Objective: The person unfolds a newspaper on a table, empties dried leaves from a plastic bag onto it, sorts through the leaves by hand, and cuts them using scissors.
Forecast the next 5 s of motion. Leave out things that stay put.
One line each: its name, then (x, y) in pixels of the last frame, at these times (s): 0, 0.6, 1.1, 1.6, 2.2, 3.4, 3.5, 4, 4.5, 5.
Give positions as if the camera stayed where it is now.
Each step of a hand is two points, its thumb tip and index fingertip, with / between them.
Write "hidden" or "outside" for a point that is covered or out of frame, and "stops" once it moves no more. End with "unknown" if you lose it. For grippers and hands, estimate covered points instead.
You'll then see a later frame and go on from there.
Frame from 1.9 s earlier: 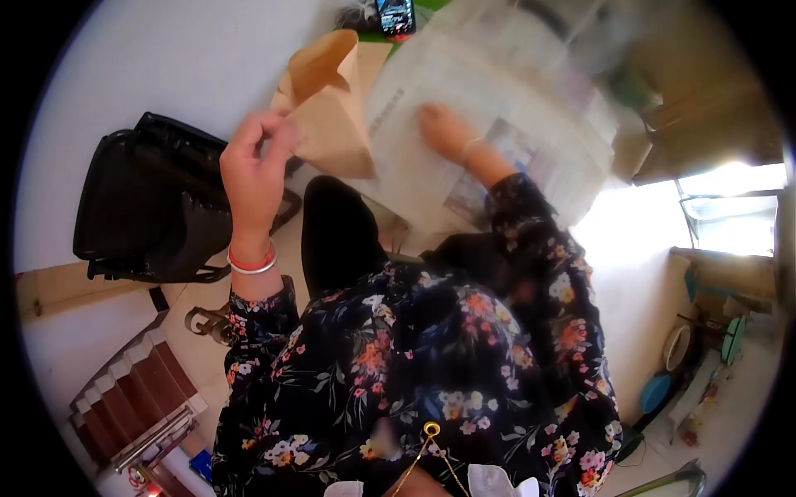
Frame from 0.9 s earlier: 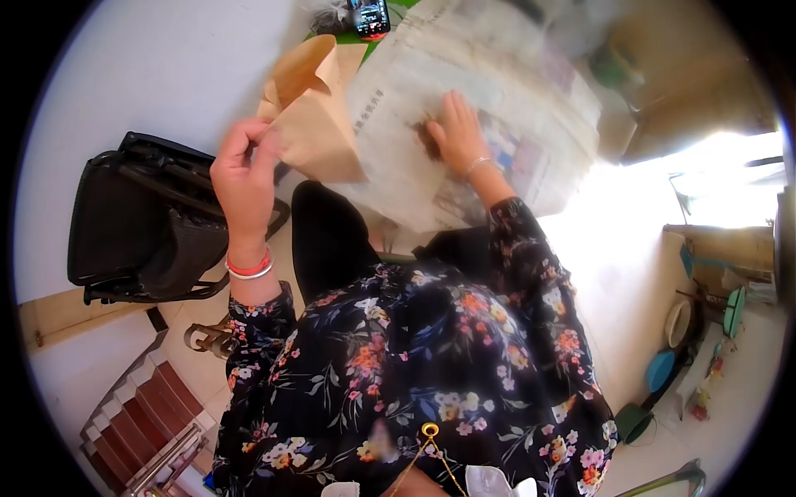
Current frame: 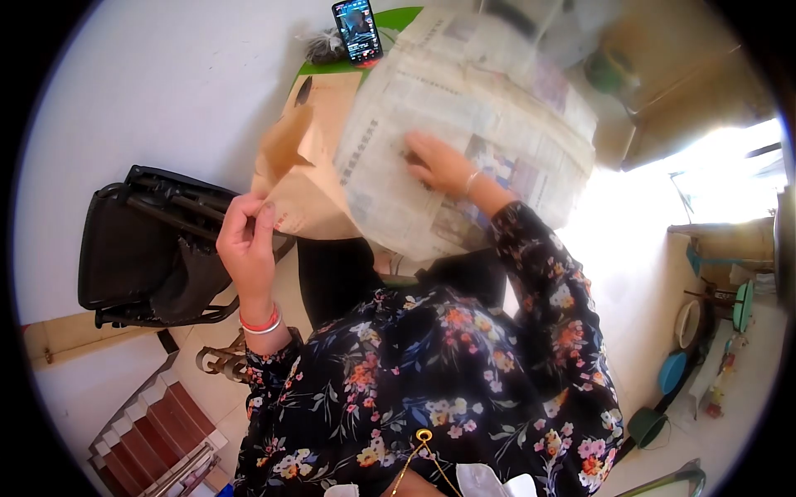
open brown paper envelope: (300, 178) (306, 191) (304, 215) (300, 217) (295, 216) (298, 211) (299, 210) (291, 211) (295, 223) (303, 218)
pile of brown dried leaf shreds: (415, 162) (412, 171) (408, 182) stops
left hand: (268, 206)/(267, 210) (270, 220)/(272, 224) (264, 245)/(266, 247) (256, 247)/(258, 247) (250, 241)/(251, 240) (254, 239)/(256, 238) (256, 240)/(258, 239) (255, 243)/(254, 244) (258, 253)/(259, 253) (266, 247)/(266, 247)
right hand: (415, 166)/(411, 137) (413, 188)/(404, 156) (458, 203)/(455, 198) (488, 194)/(490, 174) (491, 199)/(503, 183) (527, 191)/(533, 188) (524, 187)/(528, 188) (561, 200)/(561, 202) (562, 223)/(559, 231) (565, 212)/(566, 227)

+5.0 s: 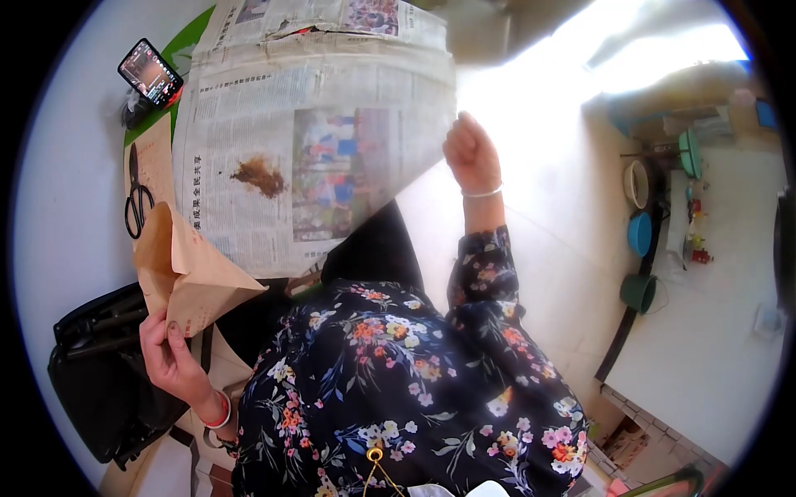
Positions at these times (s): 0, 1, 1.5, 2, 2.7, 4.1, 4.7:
open brown paper envelope: (184, 273) (169, 285) (168, 314) (169, 341) (175, 339) (253, 294) (276, 288)
pile of brown dried leaf shreds: (260, 175) (260, 175) (260, 175) (260, 175) hidden (245, 186) (246, 172)
left hand: (170, 324)/(171, 322) (169, 333)/(167, 335) (178, 359)/(175, 362) (189, 384)/(186, 387) (195, 378)/(189, 382) (253, 331)/(247, 331) (275, 323)/(270, 326)
right hand: (468, 116)/(474, 133) (443, 98)/(442, 106) (258, 92)/(264, 99) (203, 109)/(214, 105) (175, 120)/(183, 118) (275, 192)/(259, 152) (263, 182)/(248, 137)

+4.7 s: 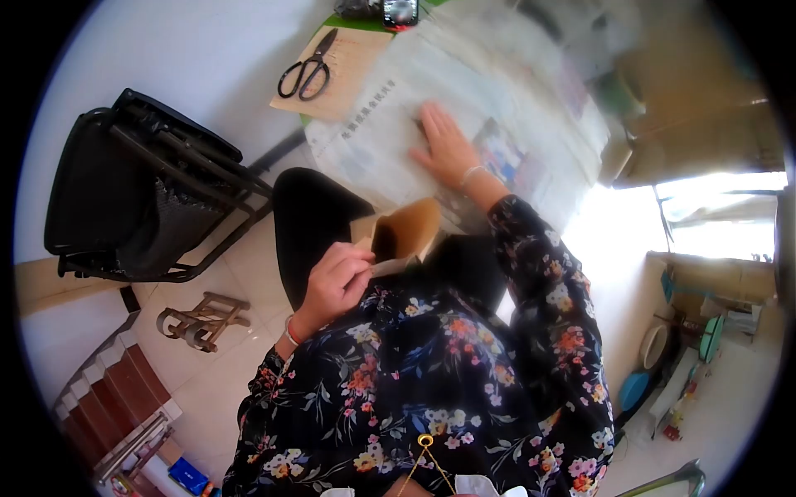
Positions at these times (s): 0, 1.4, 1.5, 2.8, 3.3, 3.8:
open brown paper envelope: (398, 236) (406, 242) (406, 241) (383, 247) (374, 241) (371, 238)
pile of brown dried leaf shreds: (423, 130) hidden hidden (440, 137) stops
left hand: (369, 267)/(366, 266) (376, 269)/(372, 268) (375, 267)/(372, 266) (373, 238)/(374, 229) (370, 248)/(372, 235) (369, 254)/(364, 251)
right hand: (414, 150)/(427, 107) (434, 140)/(440, 135) (436, 141)/(438, 138) (382, 226)/(390, 220) (388, 244)/(377, 233) (378, 244)/(367, 230)

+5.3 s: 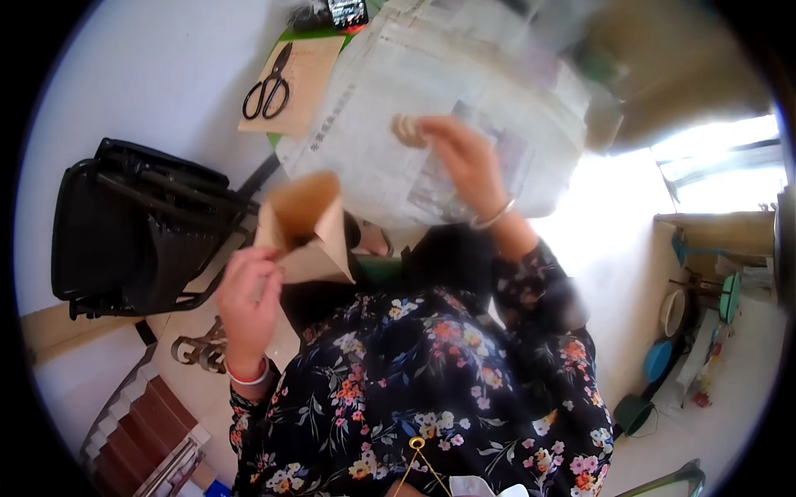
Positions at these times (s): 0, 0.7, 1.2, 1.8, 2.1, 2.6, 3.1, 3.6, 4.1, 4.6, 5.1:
open brown paper envelope: (306, 230) (261, 208) (263, 204) (292, 213) (312, 225) (343, 234) (341, 239) (327, 230) (330, 229) (334, 230) (348, 237)
pile of brown dried leaf shreds: (408, 129) (388, 141) (382, 148) (371, 144) stops
left hand: (273, 272)/(271, 271) (231, 254)/(229, 256) (237, 257)/(236, 258) (267, 257)/(264, 259) (290, 259)/(286, 259) (318, 265)/(315, 263) (328, 270)/(325, 265) (308, 267)/(303, 268) (308, 247)/(305, 246) (313, 228)/(309, 226) (331, 235)/(325, 232)
right hand: (431, 143)/(424, 123) (377, 191)/(392, 139) (389, 156)/(385, 119) (418, 230)/(427, 185) (376, 228)/(379, 183) (418, 225)/(417, 189) (377, 258)/(356, 240) (368, 254)/(344, 238) (362, 249)/(347, 227) (370, 264)/(355, 229) (413, 250)/(393, 237)

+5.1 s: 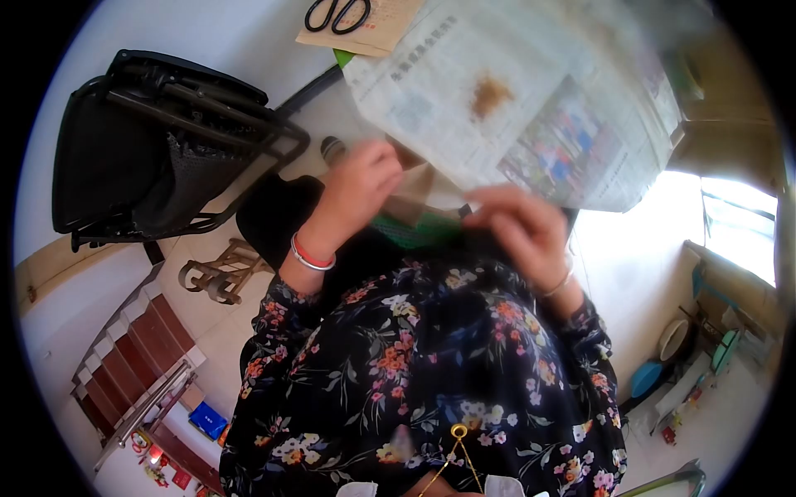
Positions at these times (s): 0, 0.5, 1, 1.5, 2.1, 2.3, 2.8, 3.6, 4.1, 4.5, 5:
pile of brown dried leaf shreds: (489, 96) (489, 96) (489, 96) (489, 96) (489, 96) (489, 96) (489, 96) (490, 88) (454, 111) (446, 107) (428, 127)
right hand: (497, 218)/(480, 199) (445, 193)/(425, 173) (453, 191)/(447, 183) (442, 198)/(432, 178) (459, 189)/(449, 174) (473, 159)/(462, 145) (444, 179)/(425, 159) (453, 138)/(466, 86) (485, 108)/(500, 65) (430, 186)/(435, 125) (466, 126)/(455, 89)

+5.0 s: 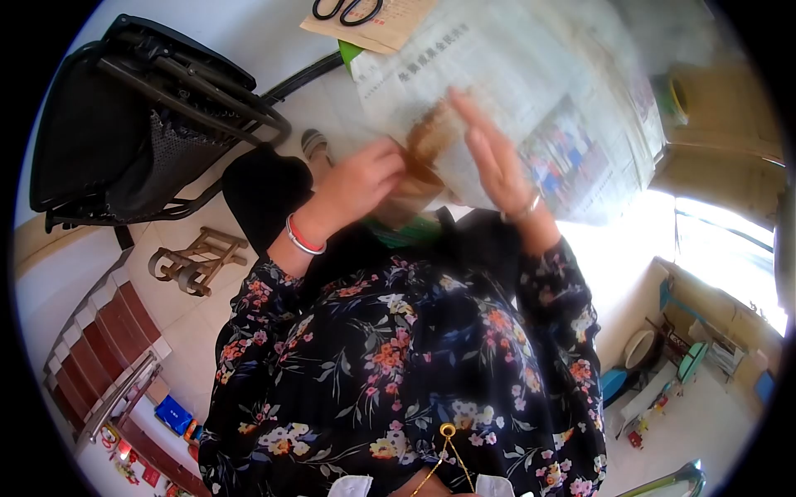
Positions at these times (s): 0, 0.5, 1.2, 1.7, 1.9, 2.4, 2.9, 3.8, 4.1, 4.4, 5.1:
pile of brown dried leaf shreds: (429, 134) (424, 144) (430, 146) (432, 137) (428, 141) (432, 143) (425, 152) hidden hidden hidden hidden
right hand: (466, 137)/(457, 99) (425, 179)/(412, 131) (471, 138)/(449, 130) (480, 104)/(484, 82) (442, 146)/(438, 104) (465, 137)/(470, 92) (465, 156)/(449, 127) (423, 174)/(411, 144) (483, 140)/(495, 107) (443, 191)/(429, 150) (431, 157)/(424, 132)

